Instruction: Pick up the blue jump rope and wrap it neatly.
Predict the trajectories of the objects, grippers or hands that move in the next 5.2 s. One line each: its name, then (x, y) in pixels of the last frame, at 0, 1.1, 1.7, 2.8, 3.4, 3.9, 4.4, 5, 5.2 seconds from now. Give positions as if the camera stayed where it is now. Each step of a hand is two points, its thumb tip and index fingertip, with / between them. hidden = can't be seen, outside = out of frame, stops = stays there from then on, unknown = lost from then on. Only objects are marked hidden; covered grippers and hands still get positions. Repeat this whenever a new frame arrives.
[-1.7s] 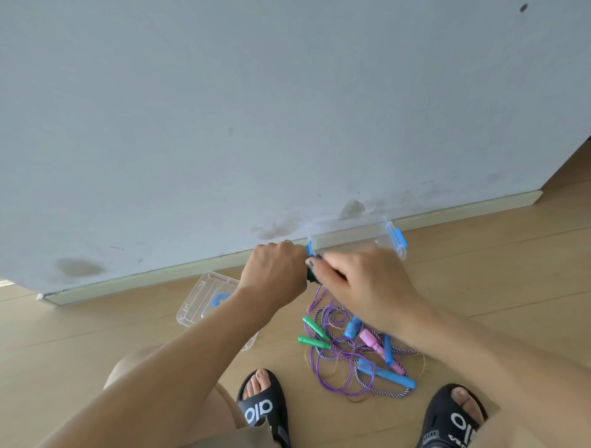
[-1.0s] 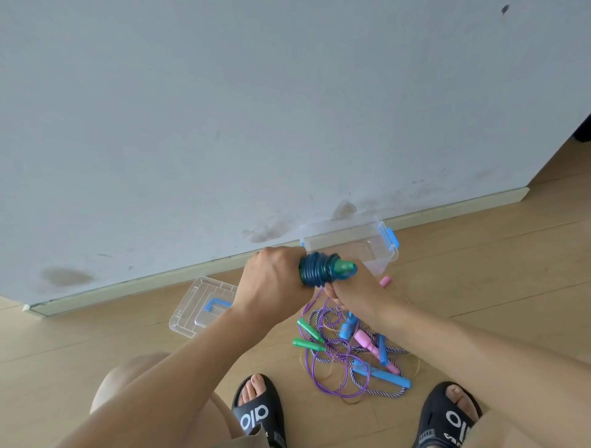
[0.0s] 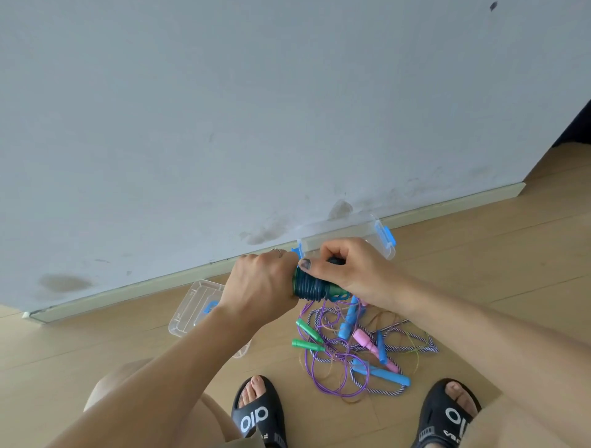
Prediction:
blue jump rope with green handles: (314, 285) (315, 274) (310, 250) (301, 250) (302, 246) (299, 250) stops
left hand: (284, 281)/(281, 281) (318, 259)/(313, 259) (312, 242)/(318, 249) (301, 231)/(310, 248) (307, 234)/(313, 243) (323, 258)/(309, 247) (322, 261)/(307, 250) (319, 257)/(308, 255) (319, 260)/(310, 257)
right hand: (298, 262)/(335, 272) (307, 242)/(293, 263) (318, 241)/(329, 263) (312, 253)/(315, 236) (322, 245)/(322, 241) (315, 247)/(328, 238) (316, 250)/(319, 243) (322, 249)/(317, 241) (317, 251)/(320, 245)

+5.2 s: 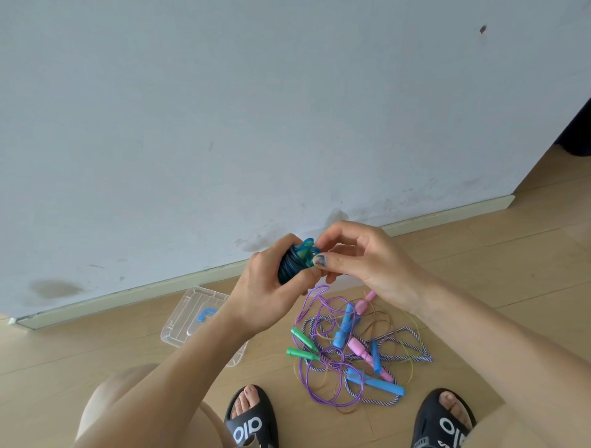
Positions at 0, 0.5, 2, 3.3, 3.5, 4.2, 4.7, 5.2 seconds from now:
left hand: (318, 268)/(308, 264) (326, 269)/(311, 253) (322, 263)/(311, 256) (307, 259)/(304, 257) (304, 252)/(305, 258) (307, 250)/(306, 253) (301, 254)/(303, 258) (315, 247)/(300, 254)
right hand: (316, 259)/(318, 253) (311, 256)/(319, 252) (316, 258)/(316, 249) (321, 258)/(311, 242) (327, 252)/(317, 242) (323, 250)/(321, 254) (328, 243)/(323, 251) (321, 241)/(315, 249)

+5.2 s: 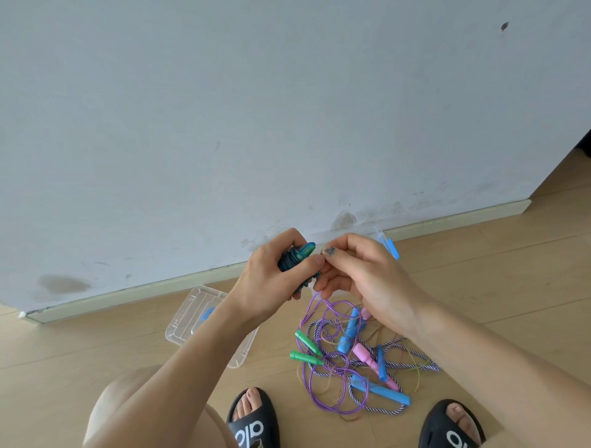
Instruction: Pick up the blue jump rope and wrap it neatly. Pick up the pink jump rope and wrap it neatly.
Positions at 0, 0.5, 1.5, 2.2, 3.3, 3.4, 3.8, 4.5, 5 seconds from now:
blue jump rope with green handles: (297, 260) (304, 260) (323, 267) (339, 254) (318, 274) stops
pink jump rope with green handles: (312, 354) (312, 354) (312, 354) (312, 354) (318, 347) (320, 348) (322, 347) (340, 311) (343, 241)
left hand: (321, 256)/(305, 263) (325, 257)/(311, 260) (318, 251)/(321, 261) (306, 268)/(299, 264) (309, 323)/(316, 323) (310, 325)/(318, 325) (312, 324)/(321, 327) (348, 265)/(350, 272) (300, 225)/(291, 245)
right hand: (327, 249)/(321, 258) (326, 247)/(321, 252) (317, 271)/(308, 268) (340, 259)/(341, 258) (341, 313)/(344, 313) (335, 327)/(340, 321) (338, 331)/(343, 319) (350, 253)/(345, 252) (366, 255)/(373, 274)

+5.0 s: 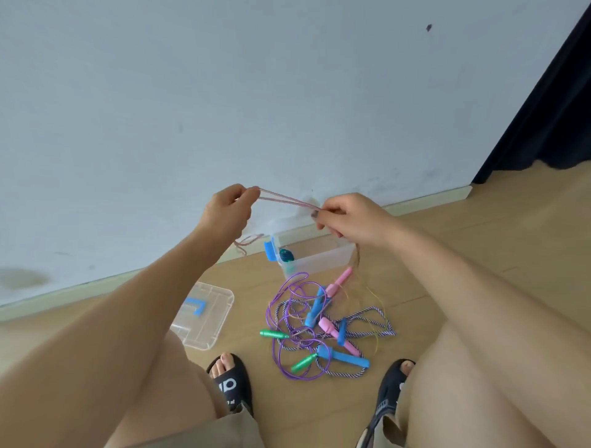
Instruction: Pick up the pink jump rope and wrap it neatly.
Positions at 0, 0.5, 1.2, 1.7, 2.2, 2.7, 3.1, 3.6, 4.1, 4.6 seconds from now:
pink jump rope with green handles: (294, 201) (285, 211) (290, 219) (289, 245) (317, 204) (315, 248) (303, 248) (299, 241) (288, 231) (288, 221)
left hand: (256, 189)/(248, 207) (283, 213)/(275, 225) (287, 224)/(286, 214) (264, 238)/(264, 226) (234, 206)/(234, 216) (311, 236)/(315, 241) (316, 227)/(319, 243) (312, 231)/(316, 246) (300, 226)/(301, 242) (296, 235)/(278, 231)
right hand: (314, 213)/(321, 229) (287, 210)/(290, 222) (283, 215)/(292, 220) (300, 211)/(306, 221) (317, 205)/(322, 220) (309, 188)/(304, 188) (314, 178)/(309, 176) (337, 173)/(328, 170) (323, 181)/(331, 182) (296, 197)/(303, 221)

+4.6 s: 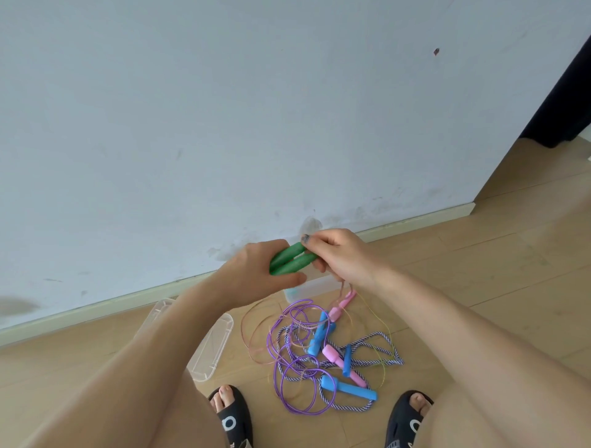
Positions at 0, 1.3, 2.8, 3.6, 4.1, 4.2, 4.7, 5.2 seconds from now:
pink jump rope with green handles: (295, 259) (274, 271) (267, 265) (274, 263) (284, 285) (286, 288) (297, 267) (268, 246)
left hand: (303, 276)/(284, 271) (274, 276)/(251, 271) (264, 270)/(247, 270) (276, 272)/(257, 279) (298, 302)/(269, 281) (302, 305)/(273, 285) (302, 264)/(299, 282) (278, 242)/(256, 257)
right hand: (303, 234)/(310, 259) (298, 286)/(295, 292) (317, 252)/(316, 263) (325, 301)/(306, 292) (298, 291)/(313, 299) (298, 290)/(309, 299) (283, 255)/(293, 265) (287, 266)/(296, 285)

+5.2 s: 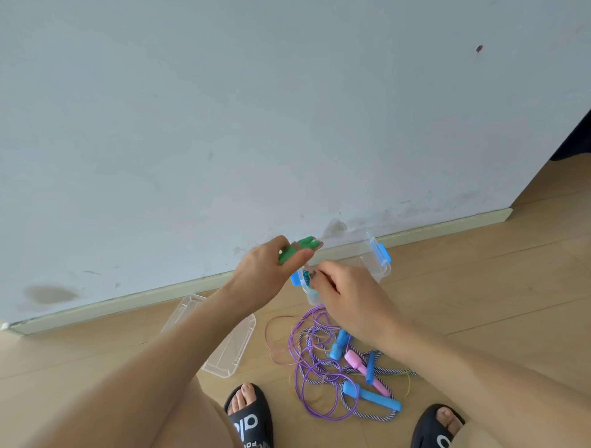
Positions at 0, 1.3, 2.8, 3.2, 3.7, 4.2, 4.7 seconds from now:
pink jump rope with green handles: (298, 250) (320, 280) (297, 270) (330, 290) (328, 273) (304, 277) (349, 291)
left hand: (308, 247)/(285, 260) (319, 289)/(314, 273) (284, 267)/(276, 267) (299, 301)/(300, 293) (315, 279)/(307, 276) (283, 277)/(281, 271) (338, 295)/(329, 284)
right hand: (318, 272)/(326, 291) (318, 250)/(337, 270) (297, 296)/(317, 314) (314, 245)/(353, 259) (331, 268)/(335, 274) (296, 301)/(330, 323) (315, 243)/(355, 257)

